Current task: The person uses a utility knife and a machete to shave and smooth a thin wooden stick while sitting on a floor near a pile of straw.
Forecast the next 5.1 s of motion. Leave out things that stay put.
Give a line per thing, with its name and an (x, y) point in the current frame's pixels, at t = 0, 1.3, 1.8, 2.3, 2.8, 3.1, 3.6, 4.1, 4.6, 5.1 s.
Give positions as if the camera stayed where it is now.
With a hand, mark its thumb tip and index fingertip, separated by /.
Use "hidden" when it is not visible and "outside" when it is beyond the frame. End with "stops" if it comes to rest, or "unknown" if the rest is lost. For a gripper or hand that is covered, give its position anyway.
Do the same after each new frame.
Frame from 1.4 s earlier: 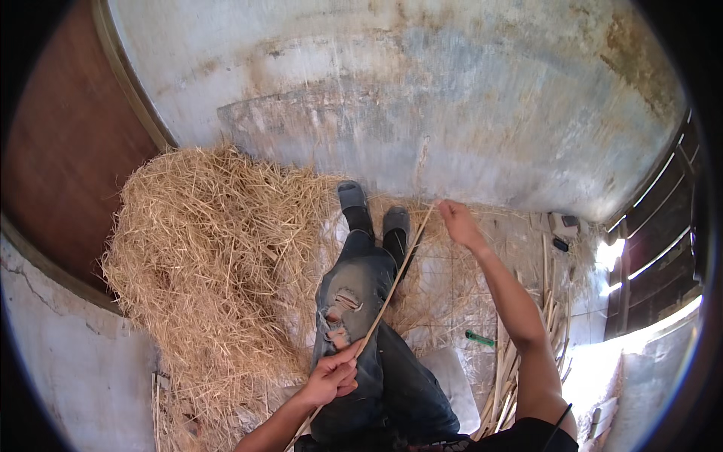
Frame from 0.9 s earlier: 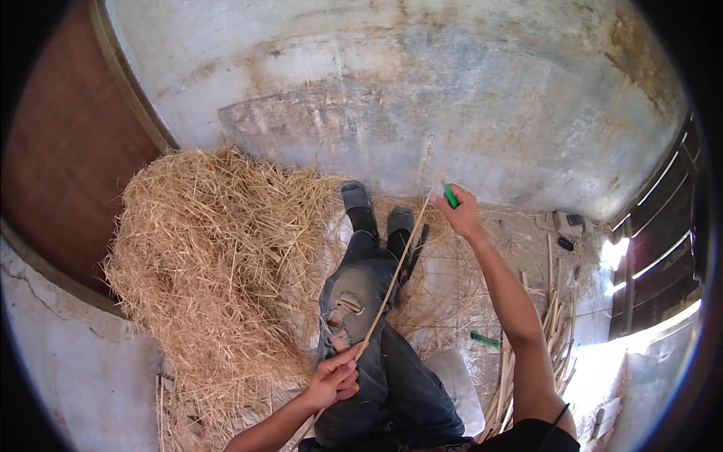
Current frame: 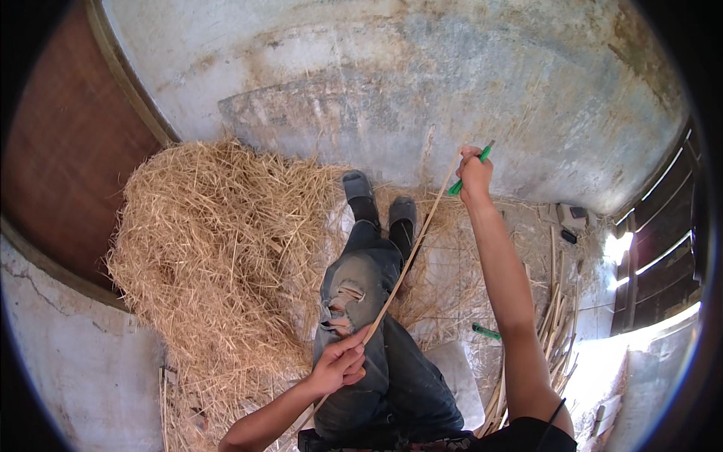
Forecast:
thin wooden stick: (393, 294) (376, 285) (369, 290) (382, 286) (386, 288) (382, 290) (390, 295) (383, 295) (386, 296) (396, 298)
green utility knife: (471, 168) (396, 286) (387, 294) (420, 263) (421, 243) (399, 289) (456, 200) (453, 198) (447, 174) (475, 182)
right hand: (466, 147)/(461, 152) (384, 294)/(392, 289) (377, 303)/(387, 297) (403, 268)/(412, 267) (407, 244)/(415, 244) (388, 297)/(395, 291) (440, 194)/(444, 192) (436, 198)/(446, 201) (440, 174)/(438, 166) (469, 167)/(465, 157)

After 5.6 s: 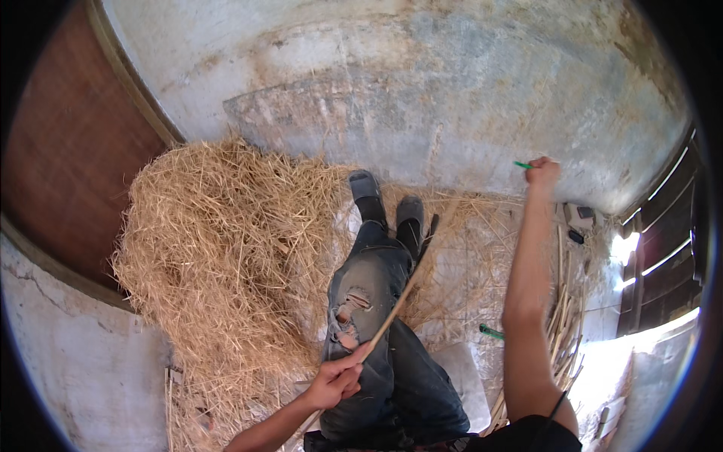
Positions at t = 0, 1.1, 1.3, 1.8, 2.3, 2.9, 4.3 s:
thin wooden stick: (400, 303) (376, 295) (376, 295) (375, 294) (377, 293) (378, 294) (373, 297)
green utility knife: (526, 166) (406, 286) (385, 305) (386, 301) (392, 284) (403, 260) (389, 288)
left hand: (359, 369)/(367, 344) (355, 359)/(358, 333) (355, 358)/(357, 333) (353, 358)/(357, 333) (354, 357)/(359, 332) (352, 358)/(357, 334) (350, 362)/(353, 338)
right hand: (543, 155)/(540, 149) (385, 293)/(395, 289) (382, 313)/(390, 308) (380, 306)/(390, 300) (384, 293)/(394, 287) (391, 269)/(403, 267) (382, 296)/(387, 288)

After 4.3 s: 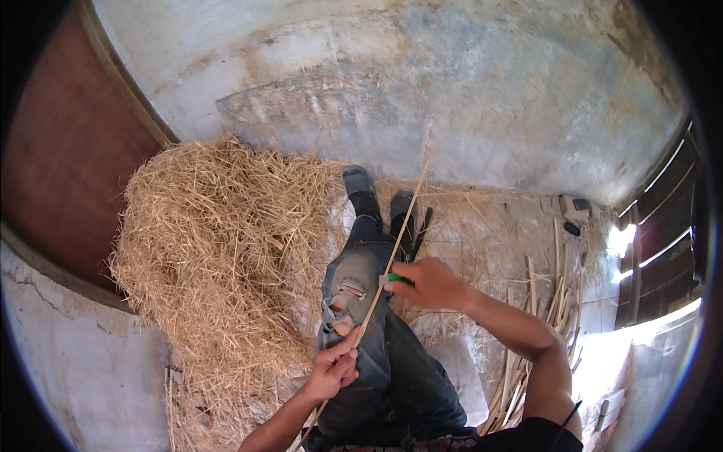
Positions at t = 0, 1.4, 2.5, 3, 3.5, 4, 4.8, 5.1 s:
thin wooden stick: (381, 288) (389, 289) (388, 283) (386, 283) (383, 281) (390, 280) (392, 278) (396, 276)
green utility knife: (398, 279) (453, 184) (433, 219) (424, 221) (416, 223) (432, 209) (460, 182) (494, 164)
left hand: (355, 354)/(359, 329) (357, 355)/(362, 329) (330, 390)/(336, 368) (329, 388)/(335, 368) (326, 386)/(334, 367) stops
right hand: (390, 288)/(395, 279) (439, 180)/(448, 192) (422, 221)/(434, 227) (414, 228)/(425, 232) (412, 233)/(421, 231) (439, 189)/(443, 206) (450, 179)/(445, 171) (477, 155)/(475, 158)

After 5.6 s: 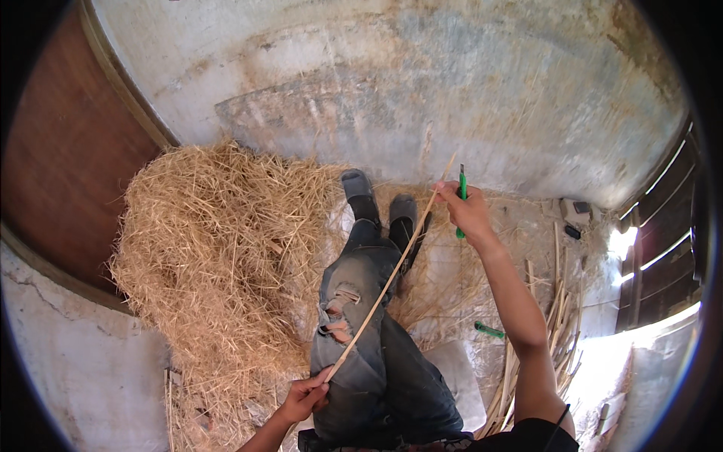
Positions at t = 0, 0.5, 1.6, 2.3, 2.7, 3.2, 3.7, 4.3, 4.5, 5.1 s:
thin wooden stick: (391, 280) (387, 284) (396, 274) (391, 267) (391, 265) (391, 265) (393, 265) (390, 266) stops
green utility knife: (462, 199) (430, 253) (419, 258) (424, 253) (422, 249) (397, 285) (421, 250) (412, 254) (391, 288) (393, 288)
left hand: (325, 387)/(332, 367) (329, 389)/(334, 368) (311, 381)/(311, 364) (308, 381)/(309, 367) (311, 379)/(311, 367) (311, 380)/(311, 367) (312, 379)/(313, 367) stops
right hand: (442, 184)/(439, 193) (407, 240)/(408, 248) (417, 265)/(420, 256) (404, 261)/(413, 263) (406, 253)/(416, 257) (391, 279)/(401, 282) (403, 257)/(412, 261) (396, 263)/(408, 269) (386, 277)/(397, 282) (385, 278)/(397, 281)

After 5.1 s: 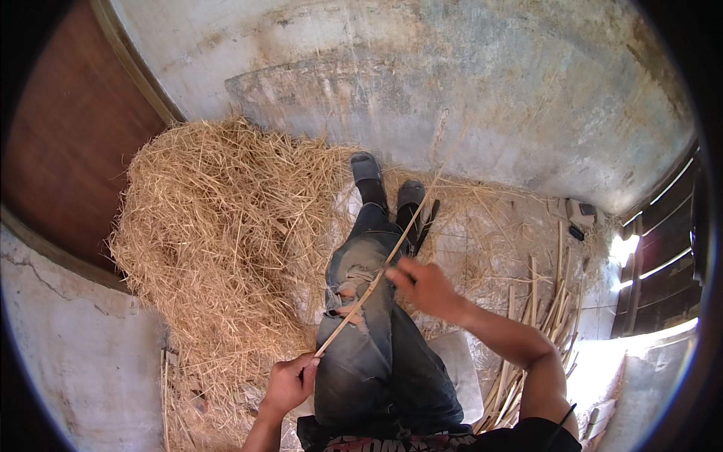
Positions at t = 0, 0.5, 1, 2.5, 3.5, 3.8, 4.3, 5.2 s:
thin wooden stick: (396, 246) (397, 243) (395, 239) (401, 246) (391, 232) (393, 231) (401, 237) (392, 221)
green utility knife: (403, 273) (429, 225) (395, 270) hidden (422, 295) (462, 240) (418, 262) (403, 339)
left hand: (316, 361)/(320, 356) (316, 360)/(321, 356) (315, 359)/(330, 368) (321, 361)/(339, 374) (332, 351)/(348, 360) (337, 358)/(344, 358) (339, 363)/(338, 356) (339, 353)/(340, 348)
right hand: (396, 263)/(407, 266) (409, 235)/(419, 242) (390, 264)/(403, 266) (392, 271)/(394, 284) (391, 302)/(400, 302) (452, 262)/(461, 237) (397, 265)/(404, 250) (402, 356)/(396, 354)

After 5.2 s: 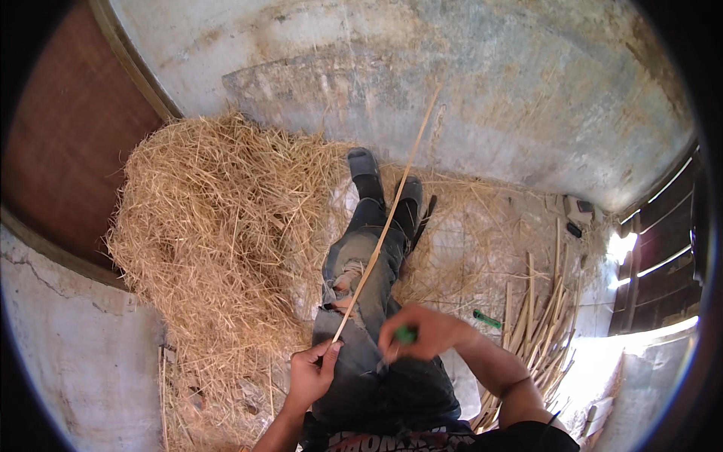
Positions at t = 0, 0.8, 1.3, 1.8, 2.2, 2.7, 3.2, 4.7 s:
thin wooden stick: (391, 217) (400, 257) (405, 253) (403, 257) (403, 255) (404, 260) (402, 261) (383, 281)
green utility knife: (402, 336) (437, 238) (435, 235) (414, 259) (433, 280) (420, 260) (406, 267) (408, 252)
left hand: (337, 350)/(338, 345) (298, 367)/(298, 354) (291, 370)/(290, 361) (293, 371)/(292, 363) (295, 371)/(294, 363) (289, 370)/(290, 360) (305, 379)/(305, 369) (347, 345)/(347, 323)
right hand: (401, 352)/(395, 350) (409, 235)/(410, 235) (430, 242)/(435, 249) (408, 264)/(418, 271) (424, 263)/(427, 280) (406, 266)/(413, 262) (403, 273)/(410, 263) (423, 251)/(407, 243)

